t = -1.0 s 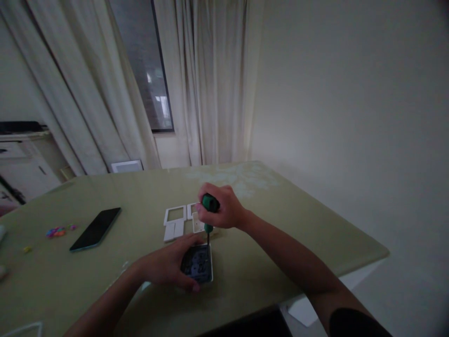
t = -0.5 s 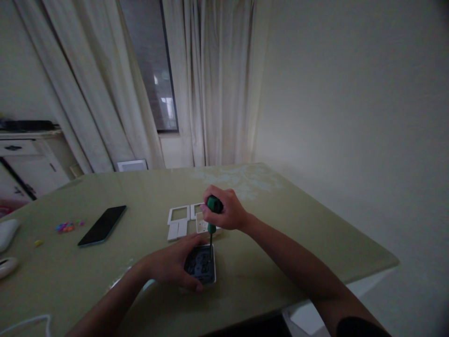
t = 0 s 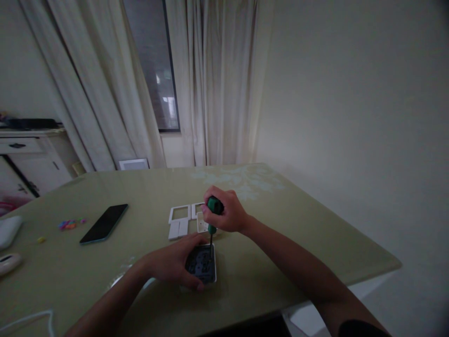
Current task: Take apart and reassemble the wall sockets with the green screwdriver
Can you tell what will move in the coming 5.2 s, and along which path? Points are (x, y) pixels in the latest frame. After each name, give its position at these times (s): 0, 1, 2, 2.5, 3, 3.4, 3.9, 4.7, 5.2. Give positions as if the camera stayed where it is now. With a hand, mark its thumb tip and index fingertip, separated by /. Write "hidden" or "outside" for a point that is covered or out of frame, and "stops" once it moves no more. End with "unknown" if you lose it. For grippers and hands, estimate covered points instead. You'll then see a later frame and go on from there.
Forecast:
green screwdriver: (213, 219) (211, 232) (208, 249) (210, 247) (211, 226) stops
left hand: (198, 291)/(210, 248) (212, 289)/(219, 248) (217, 288)/(218, 264) (216, 288)/(215, 266) (216, 287)/(221, 246) (215, 287)/(221, 242) stops
right hand: (203, 209)/(208, 207) (198, 228)/(202, 227) (194, 246)/(199, 247) (199, 247)/(200, 244) (208, 223)/(197, 214) (206, 221)/(191, 217) (200, 229)/(193, 207) (204, 226)/(194, 208) (202, 232)/(192, 217)

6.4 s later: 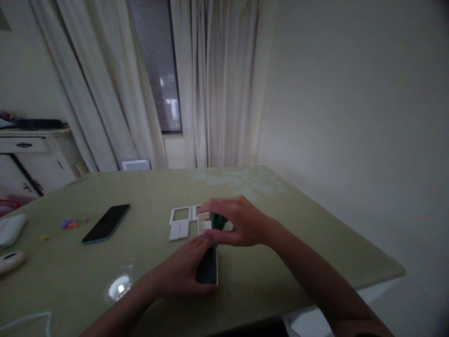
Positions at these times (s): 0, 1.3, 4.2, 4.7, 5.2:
green screwdriver: (217, 226) (213, 227) (206, 219) (225, 211) (225, 212)
white socket box with dark module: (207, 267) (208, 268) (193, 225) (207, 220) (201, 230)
left hand: (214, 289)/(222, 247) (215, 290)/(221, 252) (195, 211)/(198, 206) (189, 211)/(207, 209) (184, 212)/(200, 212)
right hand: (206, 232)/(197, 215) (203, 233)/(195, 210) (193, 241)/(204, 222) (224, 210)/(216, 222) (217, 212)/(214, 220)

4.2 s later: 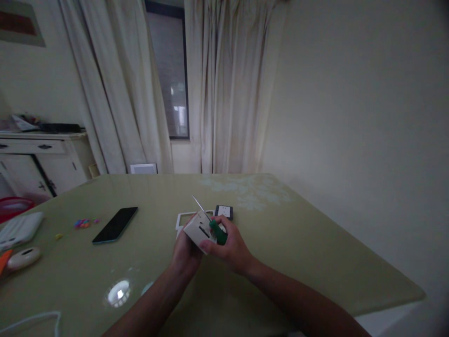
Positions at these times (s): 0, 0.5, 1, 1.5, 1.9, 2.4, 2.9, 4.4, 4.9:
green screwdriver: (213, 226) (232, 218) (232, 219) (231, 220) (232, 219) (231, 217) (232, 219) (248, 283) (243, 285)
white socket box with dark module: (200, 231) (214, 227) (208, 237) (207, 237) (206, 237) (207, 237) (207, 237) (214, 296) (213, 297)
left hand: (202, 217)/(205, 212) (197, 217)/(213, 215) (193, 218)/(207, 219) (192, 218)/(206, 221) (193, 219)/(207, 224) (194, 218)/(209, 219) (195, 218)/(212, 217) (214, 248)/(222, 240) (210, 250)/(220, 243)
right hand: (200, 247)/(211, 229) (231, 217)/(222, 230) (225, 220)/(221, 227) (223, 219)/(222, 227) (224, 220)/(222, 224) (223, 222)/(222, 227) (223, 220)/(221, 224) (235, 299)/(242, 296) (231, 306)/(236, 291)

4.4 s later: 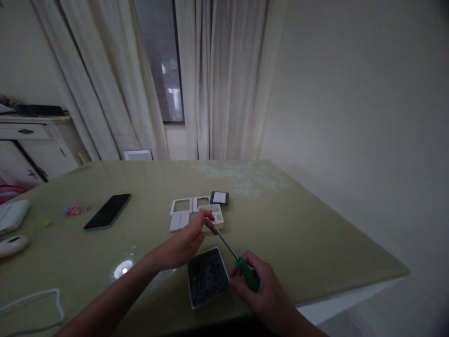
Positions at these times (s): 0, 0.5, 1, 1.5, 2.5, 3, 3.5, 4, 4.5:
green screwdriver: (242, 265) (237, 267) (244, 258) (246, 256) (247, 252) (247, 252) (246, 252) (243, 243) (229, 207)
left hand: (208, 233)/(216, 225) (205, 234)/(215, 228) (215, 247)/(215, 242) (217, 253)/(217, 254) (225, 266)/(221, 271) (221, 275)/(222, 277) (211, 269)/(218, 272) (216, 267)/(222, 260) (200, 278)/(214, 248)
right hand: (229, 280)/(236, 277) (224, 286)/(230, 272) (233, 265)/(238, 269) (234, 263)/(240, 269) (238, 259)/(239, 263) (237, 258)/(239, 264) (237, 258)/(240, 264) (251, 244)/(240, 245) (216, 204)/(221, 196)

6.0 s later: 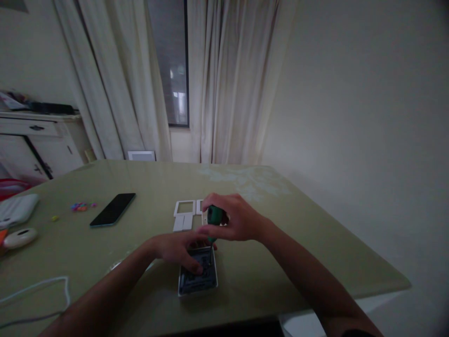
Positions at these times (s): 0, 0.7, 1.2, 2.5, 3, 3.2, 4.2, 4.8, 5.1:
right hand: (202, 229)/(202, 214) (200, 236)/(197, 214) (201, 229)/(203, 216) (199, 233)/(195, 212) (207, 229)/(186, 206) (201, 237)/(197, 212) (205, 223)/(203, 209) (213, 233)/(191, 212) (207, 237)/(206, 215)

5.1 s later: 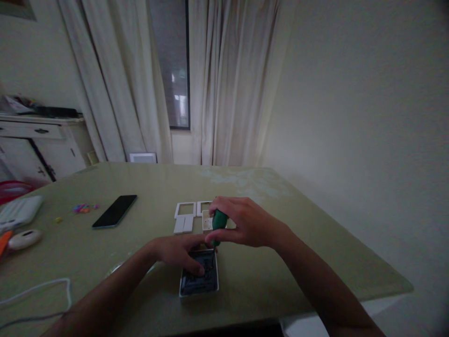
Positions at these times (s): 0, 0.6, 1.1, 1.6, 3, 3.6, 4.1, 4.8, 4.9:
green screwdriver: (218, 226) (219, 226) (219, 229) (245, 200) (236, 212) (202, 243) (210, 242) (222, 229) (221, 230)
white socket box with dark module: (199, 273) (199, 274) (199, 274) (203, 272) (203, 272) (204, 269) (210, 267) (216, 267) (216, 266)
white rocker switch plate: (179, 225) (179, 225) (179, 225) (182, 222) (197, 267) (196, 261) (204, 261) (214, 258) (214, 258)
left hand: (201, 277)/(214, 254) (202, 279)/(215, 254) (201, 278)/(215, 255) (191, 230)/(193, 221) (194, 279)/(204, 257) (180, 284)/(201, 270) (194, 282)/(210, 270) (207, 266)/(215, 246) (212, 260)/(216, 246)
right hand: (208, 238)/(207, 216) (210, 222)/(206, 206) (209, 243)/(206, 222) (255, 193)/(258, 198) (239, 207)/(242, 211) (205, 261)/(193, 258) (213, 261)/(201, 258) (215, 251)/(212, 242) (213, 256)/(212, 243)

